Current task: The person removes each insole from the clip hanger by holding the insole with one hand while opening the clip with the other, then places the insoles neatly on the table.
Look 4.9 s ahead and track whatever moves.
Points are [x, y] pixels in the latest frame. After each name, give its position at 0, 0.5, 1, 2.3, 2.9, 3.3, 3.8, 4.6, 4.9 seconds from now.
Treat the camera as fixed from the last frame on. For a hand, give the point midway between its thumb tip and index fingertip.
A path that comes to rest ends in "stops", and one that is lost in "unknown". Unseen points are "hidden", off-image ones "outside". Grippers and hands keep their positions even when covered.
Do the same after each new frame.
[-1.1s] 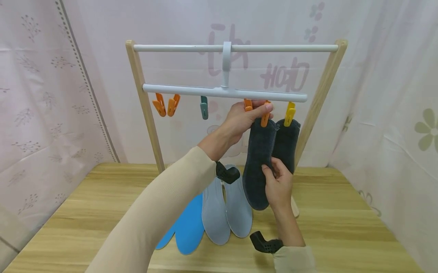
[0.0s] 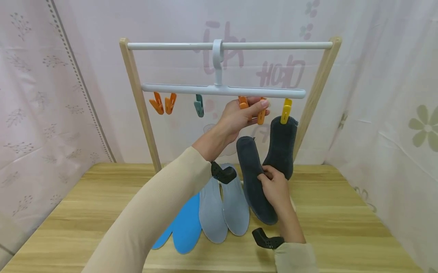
dark gray insole: [255, 180] [256, 194] [256, 198] [259, 201] stops
dark gray insole: [281, 148] [281, 148] [281, 148] [281, 148] [281, 148] [281, 148] [283, 159] [290, 163] [290, 164]
left hand: [274, 103] [276, 103] [274, 105] [273, 107] [274, 107] [274, 107] [274, 106] [267, 109] [265, 129]
right hand: [267, 170] [268, 183] [266, 187] [257, 175] [300, 149] [304, 152] [298, 157] [300, 158] [300, 159]

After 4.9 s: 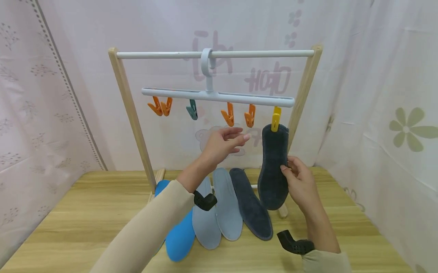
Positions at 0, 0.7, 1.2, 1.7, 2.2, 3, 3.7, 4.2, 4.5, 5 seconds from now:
dark gray insole: [274, 167] [274, 168] [274, 170] [274, 170] [273, 170] [279, 174] [274, 184] [271, 193] [270, 194] [269, 196]
left hand: [254, 133] [270, 134] [281, 117] [285, 113] [284, 110] [289, 106] [287, 108] [287, 109] stops
right hand: [289, 162] [287, 162] [287, 163] [287, 164] [287, 163] [290, 165] [287, 174] [283, 180] stops

